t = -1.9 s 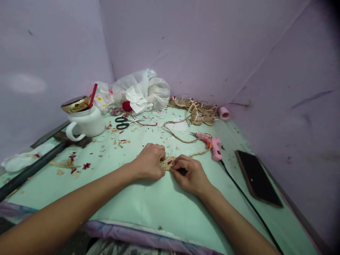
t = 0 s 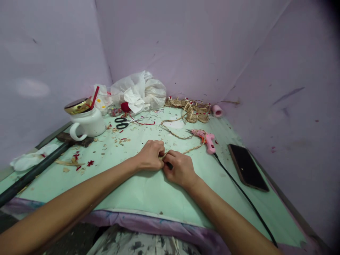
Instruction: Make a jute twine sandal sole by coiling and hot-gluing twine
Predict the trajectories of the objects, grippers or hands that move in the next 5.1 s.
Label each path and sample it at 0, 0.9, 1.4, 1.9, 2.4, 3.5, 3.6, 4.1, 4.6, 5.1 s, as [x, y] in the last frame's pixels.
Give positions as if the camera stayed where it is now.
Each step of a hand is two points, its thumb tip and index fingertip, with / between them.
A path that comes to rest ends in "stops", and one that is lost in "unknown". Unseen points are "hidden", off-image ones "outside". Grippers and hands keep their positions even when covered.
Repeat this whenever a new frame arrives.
coiled jute sandal sole: [163, 158] [162, 157] [162, 158] [162, 158] [162, 158] [168, 156] [167, 156] [170, 158] [166, 158] [166, 159]
left hand: [160, 161]/[159, 160] [160, 163]/[164, 154] [161, 137]/[161, 135] [154, 132]/[154, 134] [155, 133]/[155, 135] [174, 153]/[159, 160] [175, 153]/[159, 159] [175, 149]/[166, 165] [164, 160]/[165, 150] [162, 163]/[166, 158]
right hand: [166, 164]/[164, 165] [170, 156]/[167, 159] [189, 138]/[188, 137] [191, 137]/[190, 146] [190, 139]/[193, 145] [171, 151]/[170, 159] [172, 152]/[174, 158] [184, 148]/[180, 160] [192, 142]/[197, 140] [187, 146]/[185, 143]

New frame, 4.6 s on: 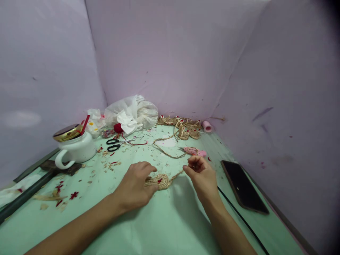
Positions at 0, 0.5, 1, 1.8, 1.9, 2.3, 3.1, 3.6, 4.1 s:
coiled jute sandal sole: [159, 182] [160, 182] [164, 189] [156, 171] [156, 171] [165, 181] [148, 164] [143, 160] [144, 160]
pink hot glue gun: [198, 153] [198, 153] [198, 153] [198, 153] [198, 153] [198, 153] [198, 153] [197, 154] [212, 147]
left hand: [155, 186]/[157, 174] [154, 189]/[158, 182] [154, 192]/[163, 189] [162, 174]/[160, 177] [163, 174]/[161, 177] [168, 185]/[169, 188] [150, 165]/[148, 166] [145, 162]/[144, 162] [143, 160]/[145, 162]
right hand: [183, 164]/[188, 161] [178, 169]/[176, 165] [165, 180]/[163, 170] [158, 179]/[166, 177] [162, 177]/[167, 173] [165, 175]/[168, 163] [181, 164]/[181, 164] [200, 162]/[205, 164] [202, 158]/[205, 156]

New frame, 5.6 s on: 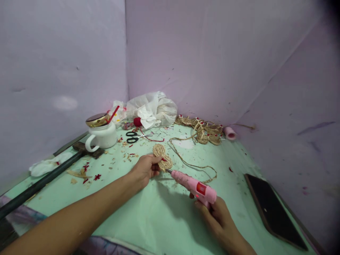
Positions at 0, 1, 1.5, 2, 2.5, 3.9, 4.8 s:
pink hot glue gun: [198, 188] [205, 183] [208, 181] stops
right hand: [196, 200]/[191, 197] [202, 195]/[201, 201] [204, 193]/[197, 194] [204, 194]/[198, 195] [206, 193]/[203, 200] [205, 194]/[199, 193] [205, 193]/[199, 194]

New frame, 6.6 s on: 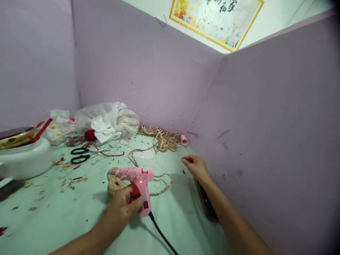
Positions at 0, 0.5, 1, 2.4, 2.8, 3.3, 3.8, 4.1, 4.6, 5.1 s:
pink hot glue gun: [138, 178] [140, 182] [140, 185] [150, 197] [149, 196] [150, 200] [143, 184] [147, 185] [156, 178] [157, 179]
long translucent glue stick: hidden [184, 170] [188, 194] [195, 207] [202, 209] [196, 202] [190, 194] [186, 207] [186, 190] [193, 184]
left hand: [147, 196]/[146, 197] [146, 202]/[144, 206] [148, 209]/[148, 206] [152, 221]/[152, 216] [158, 222]/[151, 221] [155, 226]/[151, 225] [153, 201]/[148, 209] [153, 198]/[148, 216] [115, 169]/[108, 168] [119, 172]/[110, 168]
right hand: [179, 160]/[178, 160] [177, 156]/[179, 156] [193, 202]/[186, 194] [179, 205]/[177, 204] [180, 206]/[177, 204] [175, 201]/[182, 216] [172, 209]/[174, 212] [150, 193]/[140, 203] [159, 183]/[145, 193] [161, 183]/[150, 194]

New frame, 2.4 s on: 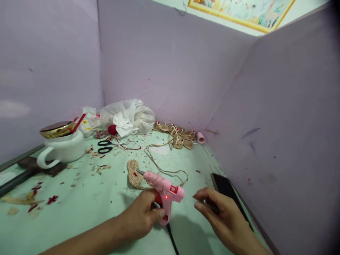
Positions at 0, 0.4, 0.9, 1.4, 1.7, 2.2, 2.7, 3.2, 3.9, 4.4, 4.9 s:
pink hot glue gun: [166, 190] [166, 189] [167, 192] [160, 176] [164, 178] [172, 172] [173, 174] [171, 183] [166, 187] stops
long translucent glue stick: [214, 207] [223, 210] [215, 201] [209, 192] [205, 204] [205, 188] [212, 183] [218, 184] [219, 195] [222, 196] [226, 195]
left hand: [168, 212]/[168, 208] [174, 214]/[168, 212] [171, 217]/[167, 215] [170, 193]/[165, 200] [171, 190]/[164, 207] [133, 160]/[128, 159] [137, 163]/[129, 159] [134, 168]/[131, 164] [135, 167]/[133, 163] [136, 167]/[133, 161] [137, 169]/[135, 159]
right hand: [196, 202]/[194, 201] [197, 203]/[195, 200] [192, 197]/[199, 213] [189, 203]/[191, 208] [167, 185]/[157, 194] [175, 177]/[161, 185] [177, 178]/[166, 187] [173, 187]/[165, 197] [167, 195]/[161, 204] [167, 194]/[163, 207] [168, 193]/[167, 208]

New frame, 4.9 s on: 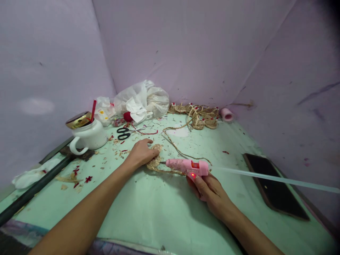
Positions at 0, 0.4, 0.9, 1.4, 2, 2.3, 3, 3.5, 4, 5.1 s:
pink hot glue gun: [191, 168] [191, 167] [192, 167] [190, 169] [192, 170] [189, 172] [213, 137] [196, 140] stops
long translucent glue stick: [275, 178] [276, 179] [272, 177] [264, 172] [271, 179] [269, 187] [272, 146] hidden hidden hidden
left hand: [156, 152]/[152, 143] [156, 152]/[153, 142] [157, 153]/[154, 142] [157, 152]/[153, 142] [157, 151]/[152, 144] [157, 151]/[152, 144] [154, 156]/[151, 147] [154, 160]/[152, 152] [152, 158]/[151, 150] [152, 170]/[154, 167]
right hand: [192, 175]/[191, 190] [193, 175]/[192, 189] [194, 173]/[191, 188] [192, 176]/[192, 192] [193, 178]/[193, 193] [191, 182]/[192, 195] [213, 140]/[210, 150] [194, 140]/[196, 141] [173, 180]/[170, 185] [169, 181]/[168, 186]

